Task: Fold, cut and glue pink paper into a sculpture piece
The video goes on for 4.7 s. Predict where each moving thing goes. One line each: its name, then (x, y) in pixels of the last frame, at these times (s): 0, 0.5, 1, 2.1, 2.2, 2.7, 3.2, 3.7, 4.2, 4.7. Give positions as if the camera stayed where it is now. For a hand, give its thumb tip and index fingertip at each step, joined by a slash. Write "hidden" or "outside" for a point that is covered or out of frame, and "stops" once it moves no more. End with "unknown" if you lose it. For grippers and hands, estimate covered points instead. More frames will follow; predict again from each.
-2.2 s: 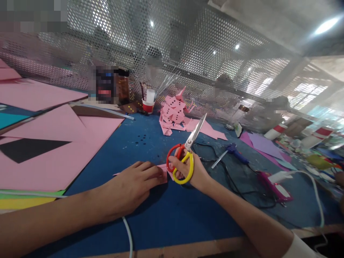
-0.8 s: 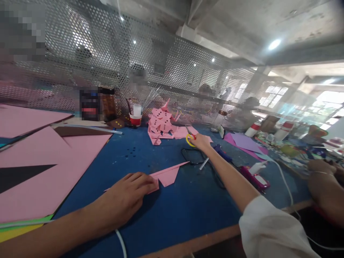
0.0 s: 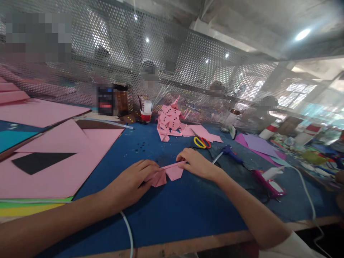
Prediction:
folded pink paper piece with a notch: (166, 172) (163, 161) (166, 154) (167, 157) (167, 157) (162, 151) (154, 159) (150, 148) (152, 149) (158, 150)
left hand: (151, 178)/(163, 174) (154, 164)/(156, 162) (164, 166)/(170, 163) (161, 163)/(167, 157) (163, 163)/(165, 160) (157, 156)/(155, 156) (165, 163)/(168, 164) (159, 157)/(155, 163) (159, 158)/(155, 162) (164, 169)/(160, 161)
right hand: (180, 165)/(179, 162) (189, 143)/(188, 136) (169, 161)/(164, 159) (178, 155)/(174, 156) (177, 156)/(173, 157) (179, 156)/(177, 157) (174, 163)/(168, 161) (169, 165)/(167, 160) (170, 171)/(164, 167) (168, 174)/(164, 174)

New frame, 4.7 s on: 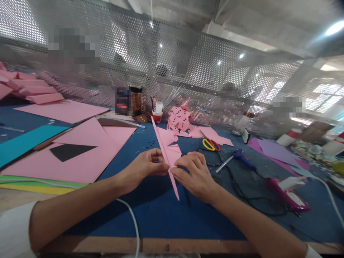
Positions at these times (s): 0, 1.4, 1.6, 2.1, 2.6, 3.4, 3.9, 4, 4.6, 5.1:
folded pink paper piece with a notch: (167, 148) (171, 148) (171, 147) (172, 149) (173, 149) (164, 141) (167, 146) (167, 146) (167, 147) (167, 149)
left hand: (172, 166)/(169, 159) (173, 170)/(167, 167) (172, 169)/(169, 169) (172, 169)/(169, 169) (174, 170)/(171, 171) (169, 156)/(167, 164) (171, 161)/(168, 170) stops
right hand: (176, 172)/(172, 171) (172, 172)/(172, 171) (172, 170)/(173, 170) stops

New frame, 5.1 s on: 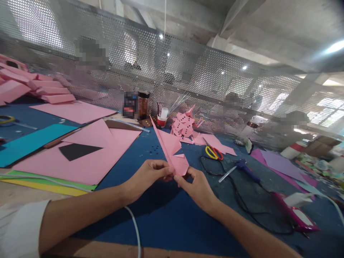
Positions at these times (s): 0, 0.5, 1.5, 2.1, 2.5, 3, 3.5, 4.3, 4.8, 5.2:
folded pink paper piece with a notch: (172, 155) (172, 154) (173, 157) (172, 158) (172, 160) (178, 182) (178, 190) (171, 196) (169, 196) (168, 196)
left hand: (177, 169)/(173, 178) (177, 168)/(171, 176) (174, 163)/(170, 171) (173, 161)/(168, 169) (173, 162)/(170, 169) (179, 184)/(176, 186) (180, 187)/(178, 191) (178, 173)/(174, 178) stops
right hand: (175, 175)/(174, 178) (175, 174)/(175, 183) (173, 178)/(172, 182) (172, 182)/(173, 191) (172, 183)/(173, 193) (192, 158)/(189, 155) (187, 162)/(188, 164) (182, 166)/(182, 168) (181, 168)/(180, 170) (179, 169)/(181, 171)

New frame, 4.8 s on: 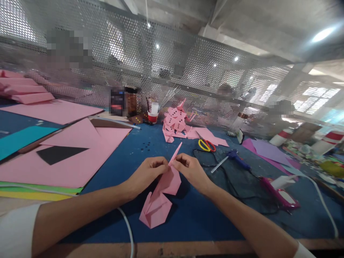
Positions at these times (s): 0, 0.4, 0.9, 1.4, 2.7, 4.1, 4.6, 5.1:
folded pink paper piece with a notch: (161, 191) (160, 192) (161, 191) (162, 190) (167, 190) (172, 171) (170, 173) (168, 175)
left hand: (169, 167)/(166, 173) (169, 169)/(166, 174) (171, 167)/(166, 174) (171, 167)/(168, 172) (174, 170)/(170, 175) (166, 174)/(163, 175) stops
right hand: (171, 162)/(172, 165) (170, 163)/(173, 166) (170, 165)/(172, 167) (172, 165)/(171, 168) (171, 166)/(172, 167) (183, 151)/(184, 155) (180, 154)/(181, 159) (178, 155)/(180, 160)

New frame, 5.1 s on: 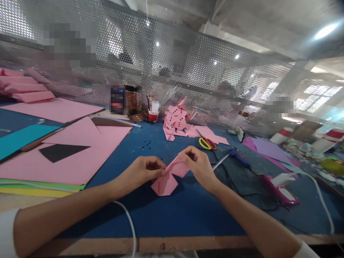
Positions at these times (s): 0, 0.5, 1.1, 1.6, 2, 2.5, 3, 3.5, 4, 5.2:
folded pink paper piece with a notch: (169, 172) (169, 173) (168, 174) (167, 177) (165, 174) (165, 172) (165, 176) stops
right hand: (179, 153)/(181, 158) (178, 155)/(179, 160) (177, 156)/(179, 164) (177, 157)/(182, 166) (178, 153)/(185, 165) (180, 152)/(189, 164) (174, 159)/(178, 167) (167, 169)/(172, 171) (176, 158)/(184, 168) (170, 167)/(173, 170)

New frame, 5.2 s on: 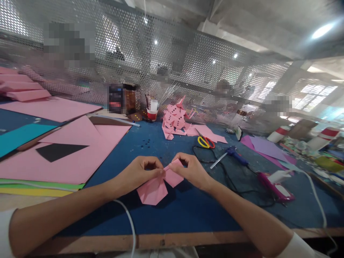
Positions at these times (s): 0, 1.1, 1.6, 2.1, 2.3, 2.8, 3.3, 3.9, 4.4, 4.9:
folded pink paper piece with a notch: (163, 176) (162, 177) (161, 180) (162, 176) (164, 171) (166, 166) (169, 163) (169, 161) (171, 160) (173, 161)
left hand: (166, 171)/(162, 176) (166, 171)/(162, 175) (166, 175)/(161, 177) (166, 171)/(162, 174) (166, 166)/(160, 173) (164, 162)/(160, 169) (163, 161)/(155, 168) (163, 160)/(156, 167) (161, 155)/(155, 166) (162, 160)/(161, 163)
right hand: (168, 165)/(172, 168) (174, 155)/(186, 166) (164, 171)/(167, 173) (169, 162)/(167, 171) (170, 159)/(169, 167) (174, 154)/(176, 164) (181, 148)/(183, 161) (185, 146)/(193, 160) (187, 143)/(177, 153) (189, 143)/(177, 152)

